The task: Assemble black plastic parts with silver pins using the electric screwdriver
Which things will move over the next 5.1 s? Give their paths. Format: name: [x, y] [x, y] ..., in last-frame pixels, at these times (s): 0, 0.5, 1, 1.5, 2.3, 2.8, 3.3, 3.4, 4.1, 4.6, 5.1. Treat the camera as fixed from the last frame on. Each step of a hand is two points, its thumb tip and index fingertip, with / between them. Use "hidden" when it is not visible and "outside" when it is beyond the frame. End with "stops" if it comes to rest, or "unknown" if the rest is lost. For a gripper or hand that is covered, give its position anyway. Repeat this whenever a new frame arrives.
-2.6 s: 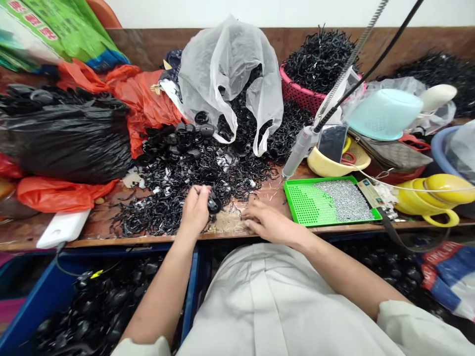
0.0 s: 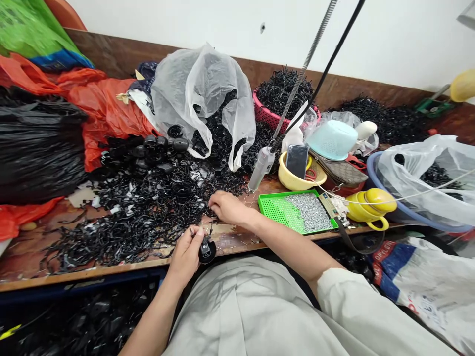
round black plastic shell: [207, 251] [217, 234] [202, 243] [202, 248] [198, 251] [183, 245] [183, 246] [186, 245] [187, 248] [188, 248] [198, 250]
small black plastic cover plate: hidden hidden hidden hidden hidden hidden hidden hidden [219, 231] [220, 232] [202, 240]
left hand: [206, 232]/[206, 239] [213, 218]/[214, 224] [190, 231]/[197, 234] [195, 233]/[195, 238] [197, 232]/[196, 241] [174, 230]/[178, 236] [174, 230]/[177, 239] [178, 229]/[180, 237] [167, 232]/[190, 235] [166, 231]/[190, 235] [178, 232]/[203, 235]
right hand: [216, 207]/[212, 209] [234, 196]/[232, 196] [210, 236]/[211, 236] [210, 242]/[216, 246] [206, 248]/[203, 252] [208, 191]/[204, 189] [214, 190]/[210, 189] [213, 219]/[209, 217] [220, 239]/[212, 225] [220, 243]/[217, 223] [201, 269]/[197, 237]

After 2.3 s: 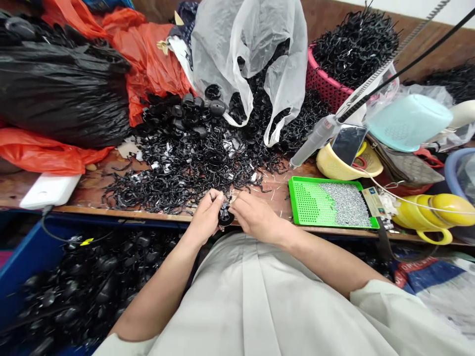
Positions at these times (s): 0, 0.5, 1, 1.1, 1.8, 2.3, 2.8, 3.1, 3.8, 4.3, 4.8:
round black plastic shell: [226, 214] [211, 205] [212, 206] [214, 206] [217, 209] [217, 209] [226, 213] [228, 211] [230, 211] [234, 216] [235, 209]
small black plastic cover plate: hidden hidden hidden hidden [244, 200] [245, 202] [232, 204] [229, 205] [230, 204] [230, 208] [232, 202]
left hand: [227, 196]/[224, 204] [205, 190]/[207, 196] [205, 190]/[206, 199] [208, 190]/[209, 198] [200, 190]/[219, 197] [199, 189]/[219, 198] [210, 192]/[232, 201] [235, 211]/[232, 201] [232, 209]/[229, 202] [235, 214]/[233, 202] [238, 207]/[235, 201]
right hand: [234, 213]/[231, 215] [240, 159]/[235, 156] [246, 158]/[241, 157] [242, 187]/[237, 185] [245, 208]/[238, 193] [244, 211]/[244, 192] [229, 230]/[227, 201] [226, 227]/[224, 201] [240, 211]/[237, 195] [247, 200]/[244, 193] [254, 188]/[250, 181]

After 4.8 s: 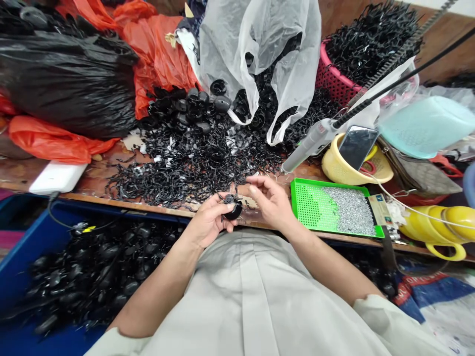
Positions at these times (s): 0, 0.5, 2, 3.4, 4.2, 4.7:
round black plastic shell: [232, 208] [233, 212] [224, 214] [229, 235] [219, 193] [244, 211]
small black plastic cover plate: [229, 200] [231, 207] [224, 211] [227, 228] [215, 186] [243, 205]
left hand: [235, 206]/[233, 199] [239, 218]/[234, 205] [233, 219]/[235, 205] [230, 240]/[238, 227] [219, 194]/[215, 185] [248, 214]/[242, 200]
right hand: [252, 187]/[248, 179] [241, 196]/[235, 195] [239, 212]/[240, 214] [238, 231]/[239, 232] [247, 193]/[234, 191] [255, 200]/[249, 195]

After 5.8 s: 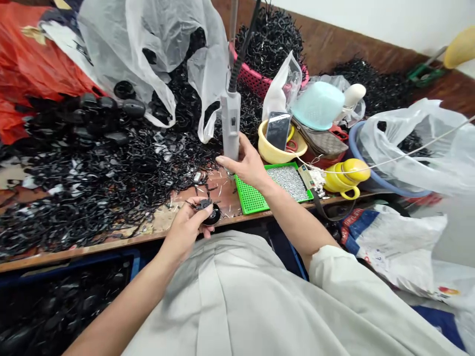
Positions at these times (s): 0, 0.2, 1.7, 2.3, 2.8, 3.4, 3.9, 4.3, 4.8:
round black plastic shell: [211, 213] [225, 206] [234, 200] [233, 201] [234, 202] [241, 203] [241, 204] stops
gray electric screwdriver: [231, 126] [267, 140] [296, 166] [284, 158] [273, 160] [293, 164] [321, 163] [290, 156] [283, 157]
small black plastic cover plate: [205, 205] [220, 199] [230, 194] [229, 195] [230, 195] [240, 198] [241, 199] [240, 202] [239, 203]
left hand: [215, 209]/[209, 204] [229, 201]/[222, 199] [240, 194]/[230, 194] [240, 194]/[230, 194] [239, 196]/[231, 195] [241, 191]/[237, 196] [241, 191]/[238, 197] stops
right hand: [219, 159]/[226, 139] [248, 165]/[251, 152] [271, 174]/[275, 165] [247, 170]/[249, 161] [245, 174]/[243, 171] [272, 172]/[275, 169] [281, 167]/[280, 164] [258, 163]/[257, 158] [251, 168]/[252, 164]

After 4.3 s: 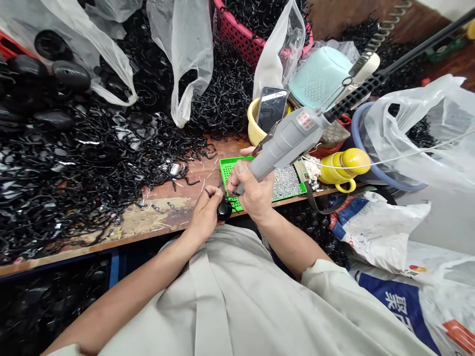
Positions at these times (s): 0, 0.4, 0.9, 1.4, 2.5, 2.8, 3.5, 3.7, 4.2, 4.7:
round black plastic shell: [223, 209] [222, 210] [223, 208] [220, 203] [221, 204] [221, 206] [33, 318] hidden hidden hidden
gray electric screwdriver: [283, 147] [274, 149] [300, 152] [292, 157] [284, 159] [246, 158] [185, 213] [183, 190] [189, 152] [185, 127]
left hand: [224, 194]/[221, 198] [224, 196]/[222, 198] [228, 197]/[222, 196] [235, 206]/[224, 197] [236, 209]/[224, 198] [234, 210]/[223, 197] [57, 312]/[47, 303] [41, 325]/[4, 328] [151, 227]/[155, 227] [145, 226]/[152, 224]
right hand: [239, 162]/[240, 153] [231, 168]/[234, 160] [265, 163]/[270, 156] [259, 167]/[265, 163] [238, 167]/[236, 157] [218, 170]/[224, 162] [208, 189]/[213, 180] [194, 194]/[203, 172] [196, 172]/[210, 157] [229, 171]/[236, 155]

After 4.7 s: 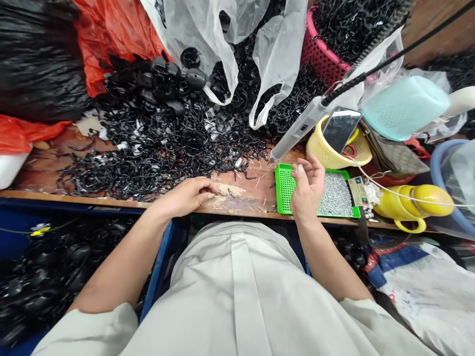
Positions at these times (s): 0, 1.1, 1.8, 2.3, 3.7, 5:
small white piece with black plastic legs: [239, 163] hidden [232, 183] [233, 191] [229, 191] [227, 190]
left hand: [216, 197]/[218, 197] [239, 162]/[244, 161] [235, 183]/[235, 184] [239, 195]/[235, 189] [236, 199]/[232, 188] [229, 199]/[229, 187]
right hand: [301, 169]/[309, 157] [245, 191]/[243, 190] [246, 195]/[243, 192] [246, 191]/[243, 189] [236, 188]/[234, 186] [236, 192]/[236, 195]

